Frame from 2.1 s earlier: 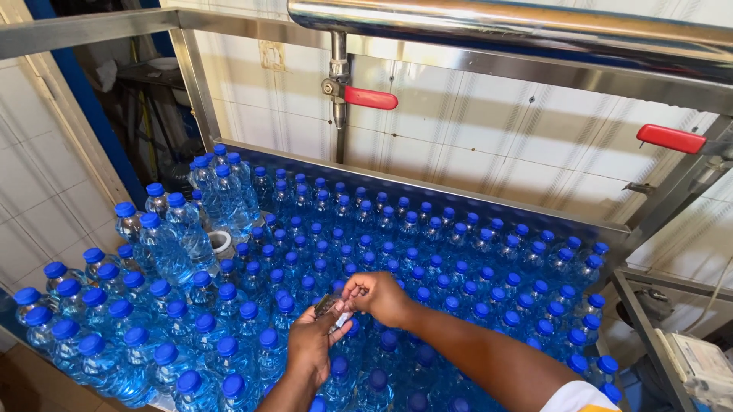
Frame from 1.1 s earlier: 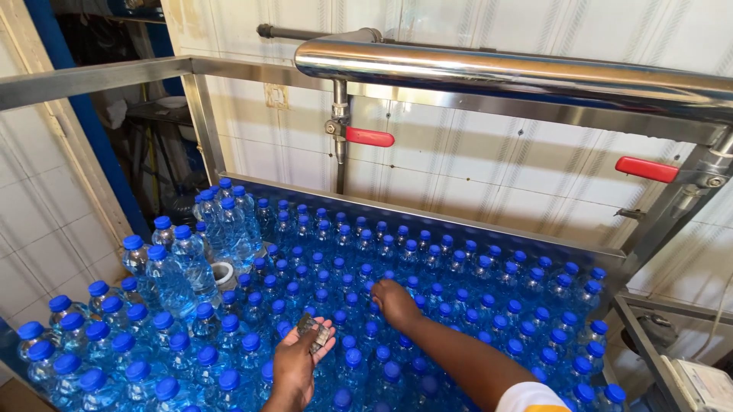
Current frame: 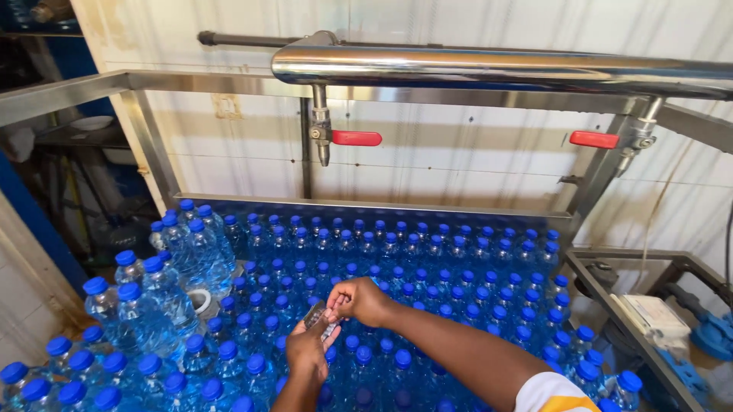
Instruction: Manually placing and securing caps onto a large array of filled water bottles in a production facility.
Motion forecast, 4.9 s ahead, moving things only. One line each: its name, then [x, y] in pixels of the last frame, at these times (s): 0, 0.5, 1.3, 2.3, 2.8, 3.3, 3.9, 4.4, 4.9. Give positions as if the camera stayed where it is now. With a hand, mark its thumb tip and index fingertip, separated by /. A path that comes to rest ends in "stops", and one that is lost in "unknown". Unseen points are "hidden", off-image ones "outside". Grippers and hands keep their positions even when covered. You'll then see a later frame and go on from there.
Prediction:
stack of clear plastic cap seals: [320, 318] [318, 297] [312, 305] [305, 303] [305, 301] stops
left hand: [330, 311]/[324, 307] [333, 299]/[326, 291] [312, 301]/[318, 297] [311, 297]/[309, 294] stops
right hand: [327, 316]/[328, 308] [333, 293]/[332, 296] [351, 281]/[349, 269] [317, 295]/[314, 294] [356, 269]/[350, 268] [330, 285]/[338, 259] [315, 293]/[315, 295] [310, 292]/[318, 288] [331, 282]/[316, 283]

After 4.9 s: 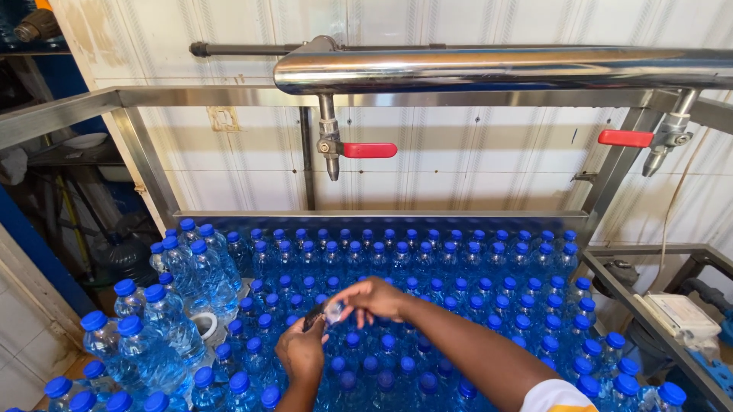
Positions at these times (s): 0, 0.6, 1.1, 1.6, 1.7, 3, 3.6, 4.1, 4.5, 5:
stack of clear plastic cap seals: [314, 317] [315, 318] [321, 317] [363, 316] [378, 317] [369, 348] [372, 351] [368, 353] [369, 353] [374, 352]
left hand: [322, 316]/[320, 313] [323, 316]/[325, 316] [326, 310]/[325, 307] [372, 315]/[368, 309] [386, 317]/[382, 310] [378, 348]/[376, 337] [383, 349]/[379, 341] [380, 349]/[377, 343] [380, 348]/[376, 341] [388, 348]/[382, 340]
right hand: [345, 300]/[329, 302] [386, 277]/[388, 281] [365, 291]/[373, 264] [378, 307]/[373, 309] [388, 314]/[386, 301] [388, 329]/[380, 297] [382, 342]/[384, 343] [407, 321]/[397, 320] [406, 315]/[401, 320] [407, 339]/[395, 304]

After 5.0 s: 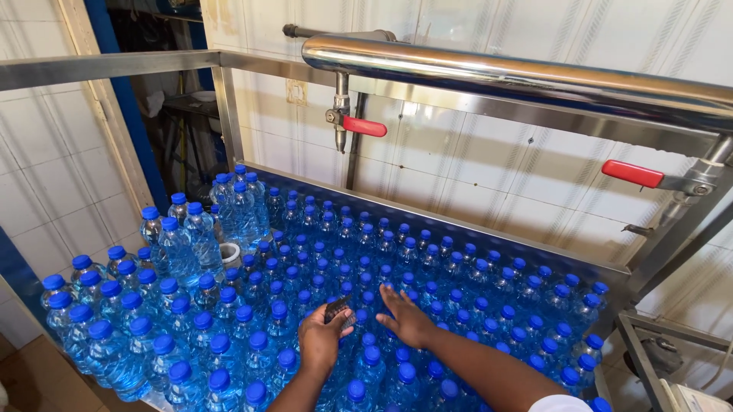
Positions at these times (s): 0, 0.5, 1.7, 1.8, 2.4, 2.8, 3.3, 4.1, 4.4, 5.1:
stack of clear plastic cap seals: [337, 310] [337, 309] outside outside [346, 334] [346, 338] [342, 328] [374, 331] [363, 331] [366, 335]
left hand: [349, 310]/[348, 304] [349, 309]/[347, 300] outside outside [350, 331]/[354, 326] [349, 334]/[353, 326] [344, 326]/[349, 321] [378, 334]/[379, 327] [373, 331]/[366, 326] [377, 334]/[371, 330]
right hand: [375, 316]/[379, 285] [377, 290]/[391, 255] outside outside [397, 329]/[387, 330] [388, 333]/[386, 323] [386, 349]/[374, 315] [411, 338]/[391, 338] [398, 355]/[391, 350] [392, 370]/[377, 361]

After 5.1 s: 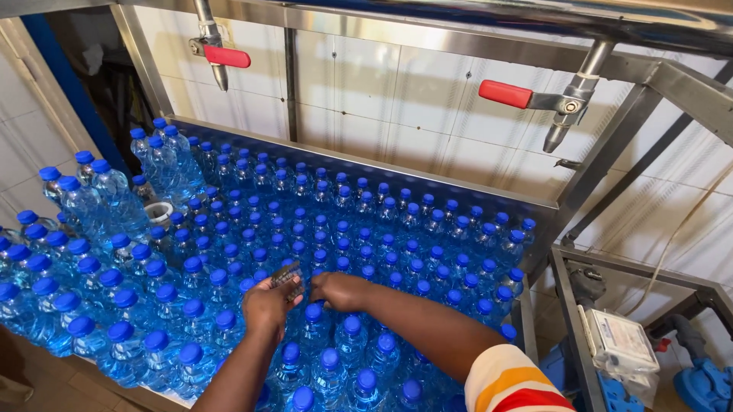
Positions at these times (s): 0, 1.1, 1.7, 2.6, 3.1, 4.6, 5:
stack of clear plastic cap seals: [287, 279] [305, 284] [318, 284] [322, 278] [317, 271] stops
left hand: [297, 277]/[294, 274] [314, 279]/[312, 276] [326, 275]/[324, 277] [334, 278]/[332, 275] [321, 271]/[324, 266] stops
right hand: [325, 310]/[310, 303] [358, 300]/[351, 295] [353, 321]/[337, 314] [343, 275]/[338, 269] [345, 282]/[341, 279] [352, 254]/[345, 249] [337, 262]/[338, 255]

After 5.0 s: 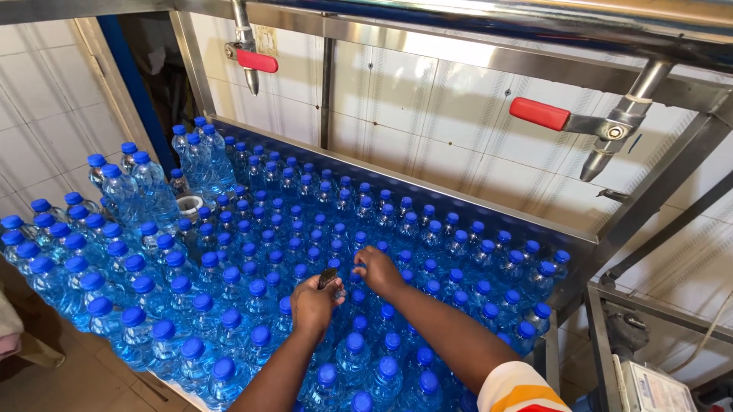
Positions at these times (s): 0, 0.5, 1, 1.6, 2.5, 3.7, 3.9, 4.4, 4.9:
left hand: [339, 278]/[340, 280] [341, 274]/[340, 274] [335, 279]/[335, 273] [337, 276]/[337, 274] [333, 266]/[335, 260] [337, 276]/[331, 273] [338, 275]/[336, 274] [339, 277]/[340, 279] [331, 268]/[326, 265]
right hand: [353, 272]/[354, 265] [340, 285]/[337, 265] [341, 273]/[344, 268] [361, 250]/[358, 253] [339, 266]/[338, 261] [366, 266]/[346, 268] [381, 230]/[376, 224] [360, 229]/[360, 231] [335, 259]/[331, 244]

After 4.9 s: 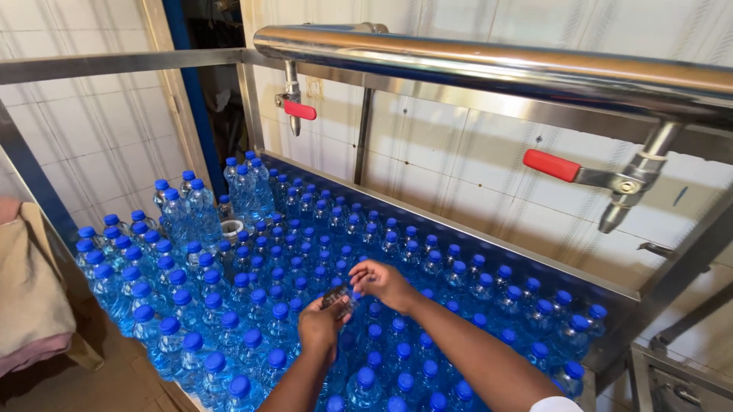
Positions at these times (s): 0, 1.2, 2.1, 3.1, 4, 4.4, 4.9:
stack of clear plastic cap seals: [336, 301] [347, 314] [355, 318] [353, 326] [358, 327] [354, 331] [348, 325]
left hand: [347, 297]/[343, 294] [359, 312]/[352, 308] [368, 314]/[367, 311] [364, 321]/[364, 320] [370, 326]/[372, 322] [366, 329]/[364, 327] [361, 326]/[361, 323]
right hand: [351, 288]/[349, 274] [408, 277]/[403, 272] [366, 322]/[368, 312] [422, 291]/[426, 288] [374, 324]/[371, 320] [395, 317]/[379, 312] [395, 301]/[398, 296]

